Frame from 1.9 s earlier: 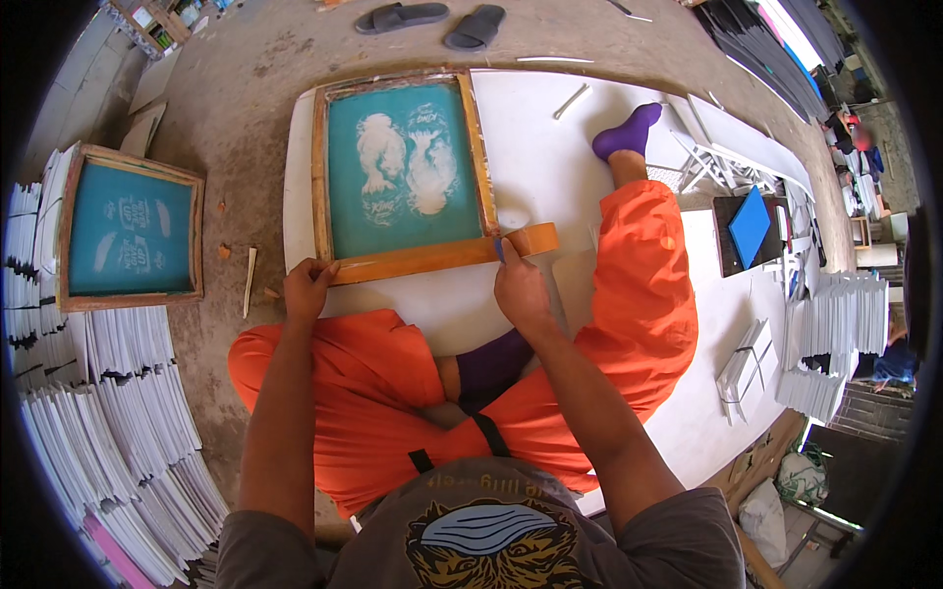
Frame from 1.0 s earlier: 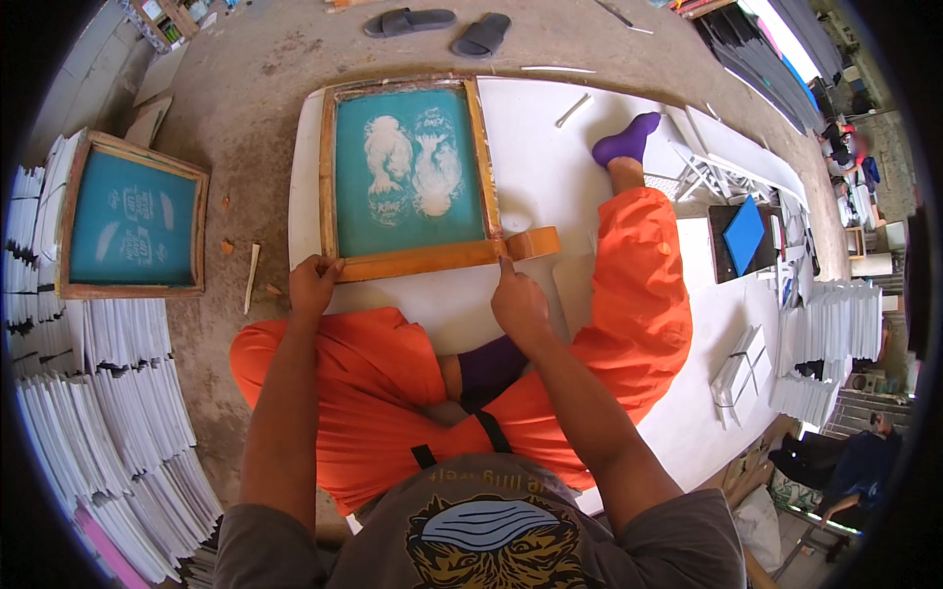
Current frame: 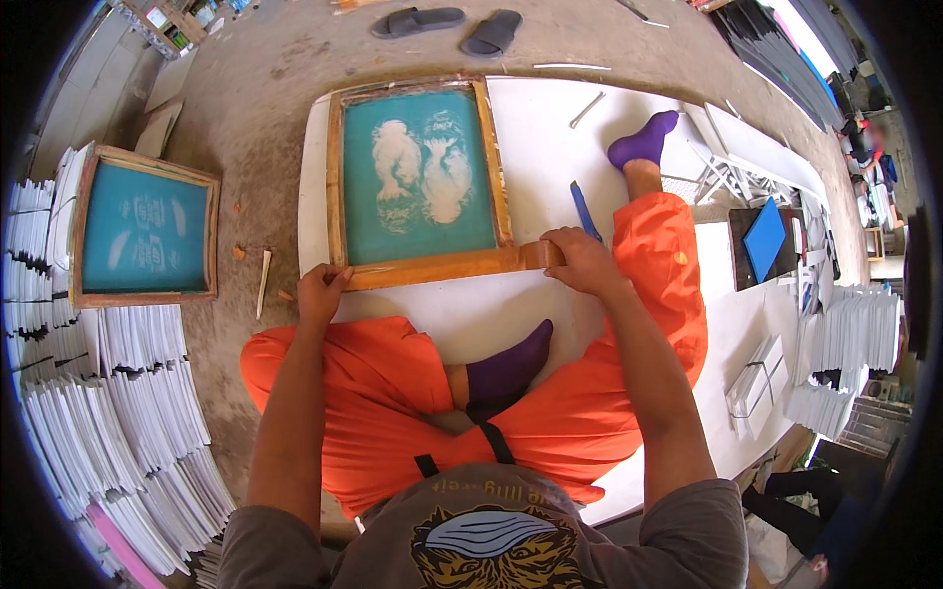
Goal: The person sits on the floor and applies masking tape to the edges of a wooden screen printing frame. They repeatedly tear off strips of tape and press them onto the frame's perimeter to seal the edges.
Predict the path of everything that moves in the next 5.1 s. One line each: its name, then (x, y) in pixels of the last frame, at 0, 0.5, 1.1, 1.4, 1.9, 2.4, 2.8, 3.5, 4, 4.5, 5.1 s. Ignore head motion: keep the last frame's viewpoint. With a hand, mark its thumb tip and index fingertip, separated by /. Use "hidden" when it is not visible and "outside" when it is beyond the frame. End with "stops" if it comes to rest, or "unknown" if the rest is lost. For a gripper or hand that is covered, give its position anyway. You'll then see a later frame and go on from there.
brown tape roll: (548, 255) (573, 230) (587, 195) stops
strip of brown tape: (432, 268) (418, 254) (411, 255) (398, 231) (374, 261) (385, 264) (402, 248) (420, 243) (425, 252) stops
left hand: (349, 270)/(339, 273) (346, 274)/(338, 277) (329, 258)/(324, 262) (347, 237)/(340, 236) (369, 246)/(356, 235) (324, 236)/(311, 230) (304, 235)/(299, 234) (339, 250)/(338, 250) (341, 257)/(337, 257) (341, 266)/(332, 259) (341, 270)/(331, 270)
right hand: (550, 273)/(547, 238) (587, 248)/(577, 211) (524, 234)/(520, 210) (520, 229)/(524, 230) (414, 262)/(380, 215) (448, 283)/(443, 275) (497, 257)/(497, 254) (514, 230)/(517, 227) (516, 238)/(526, 230) (515, 248)/(510, 243) (519, 243)/(524, 240)

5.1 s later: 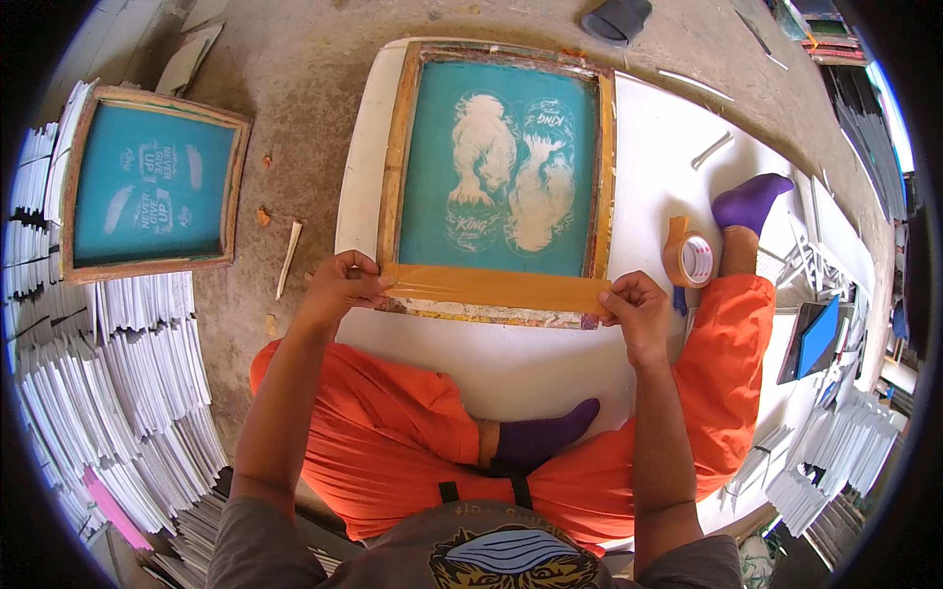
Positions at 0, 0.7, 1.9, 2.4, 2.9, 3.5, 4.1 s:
left hand: (386, 279)/(374, 273) (393, 276)/(384, 273) (383, 292)/(390, 288) stops
right hand: (604, 294)/(610, 291) (593, 302)/(588, 294) (584, 305)/(579, 303) (587, 305)/(581, 304) (588, 306)/(580, 305) stops

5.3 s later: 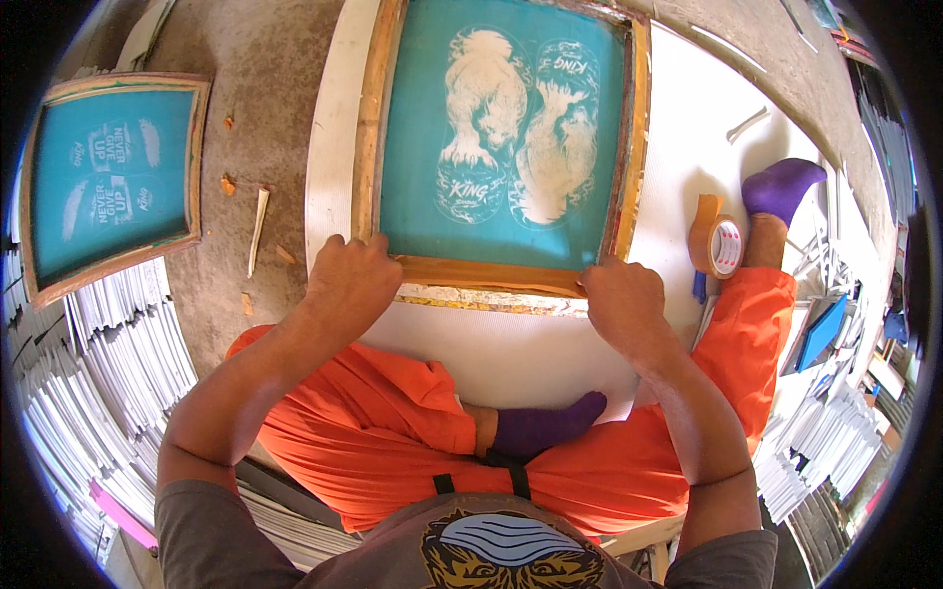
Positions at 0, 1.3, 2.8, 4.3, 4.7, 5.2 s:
left hand: (375, 278)/(371, 278) (382, 271)/(377, 269) (387, 262)/(390, 245) (417, 223)/(376, 235) (383, 236)/(369, 231) (364, 274)/(375, 262)
right hand: (598, 289)/(597, 289) (596, 290)/(597, 290) (471, 321)/(473, 274) (401, 278)/(403, 271) stops

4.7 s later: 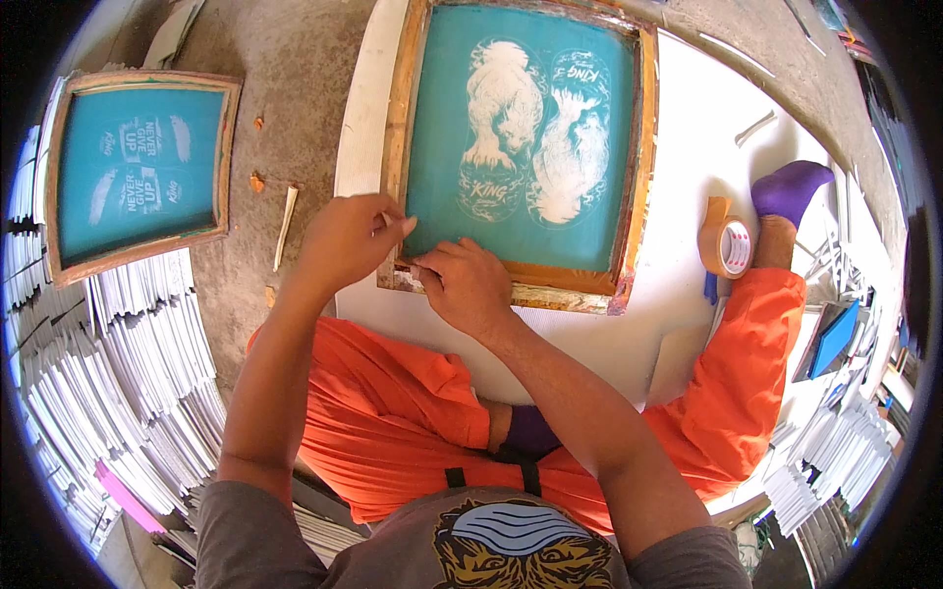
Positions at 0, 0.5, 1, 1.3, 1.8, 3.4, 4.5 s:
strip of brown tape: (513, 274) (512, 274) (513, 273) (512, 273) (506, 272) (492, 272) (507, 269)
left hand: (407, 233)/(393, 229) (388, 268)/(398, 258) (388, 270)/(395, 261) (388, 271)/(396, 262) (380, 276)/(396, 253) (428, 306)/(433, 261) (445, 297)/(444, 262)
right hand: (421, 271)/(423, 267) (423, 269)/(425, 263) (420, 277)/(422, 266) (415, 287)/(424, 268) (410, 291)/(420, 269) (490, 295)/(490, 261) (554, 313)/(562, 278)

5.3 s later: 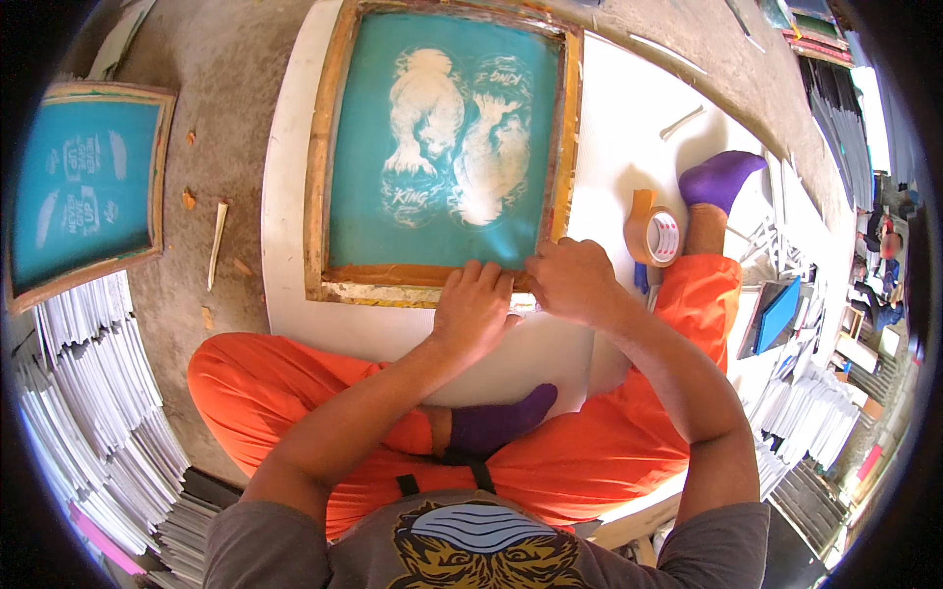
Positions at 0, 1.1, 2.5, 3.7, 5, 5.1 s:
left hand: (515, 321)/(506, 281) (533, 314)/(522, 287) (536, 306)/(528, 277) (539, 306)/(529, 279) (365, 308)/(365, 279) (360, 305)/(365, 285)
right hand: (540, 282)/(546, 274) (543, 271)/(552, 261) (564, 242)/(569, 239) (553, 244)/(554, 233) (448, 317)/(458, 271) (422, 322)/(424, 278)

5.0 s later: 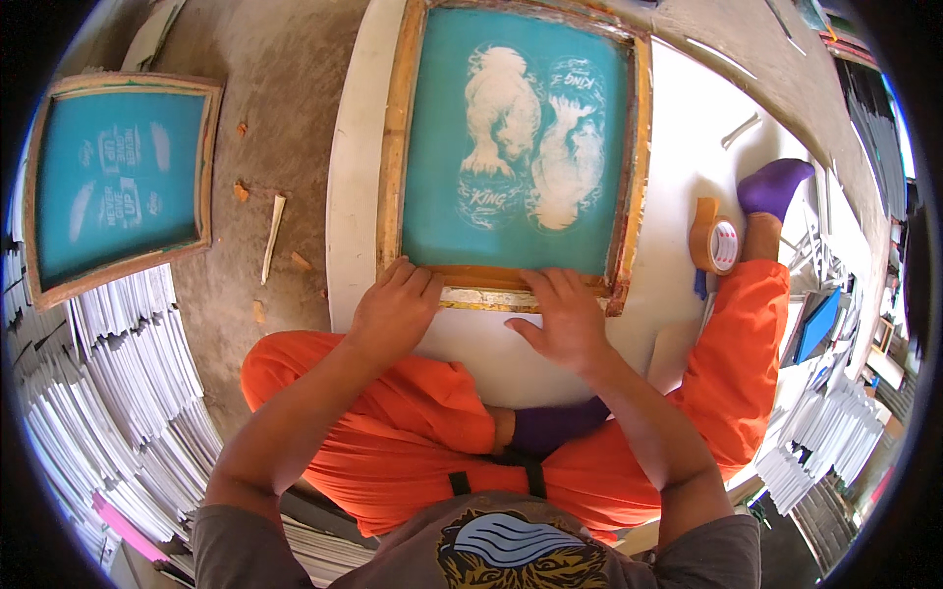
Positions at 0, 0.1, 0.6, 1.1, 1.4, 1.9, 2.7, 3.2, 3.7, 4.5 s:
left hand: (432, 307)/(434, 278) (428, 304)/(433, 284) (425, 302)/(434, 281) (414, 294)/(416, 273) (423, 314)/(412, 275) (393, 268)/(386, 247) (398, 256)/(382, 254) (396, 250)/(379, 252) (405, 255)/(379, 250) (405, 270)/(384, 242)
right hand: (517, 318)/(529, 273) (490, 322)/(495, 278) (544, 322)/(557, 290) (468, 320)/(472, 282) (461, 318)/(468, 289) (413, 306)/(414, 292) (410, 323)/(419, 285) (413, 319)/(428, 274) (413, 327)/(420, 282) (424, 325)/(425, 274)

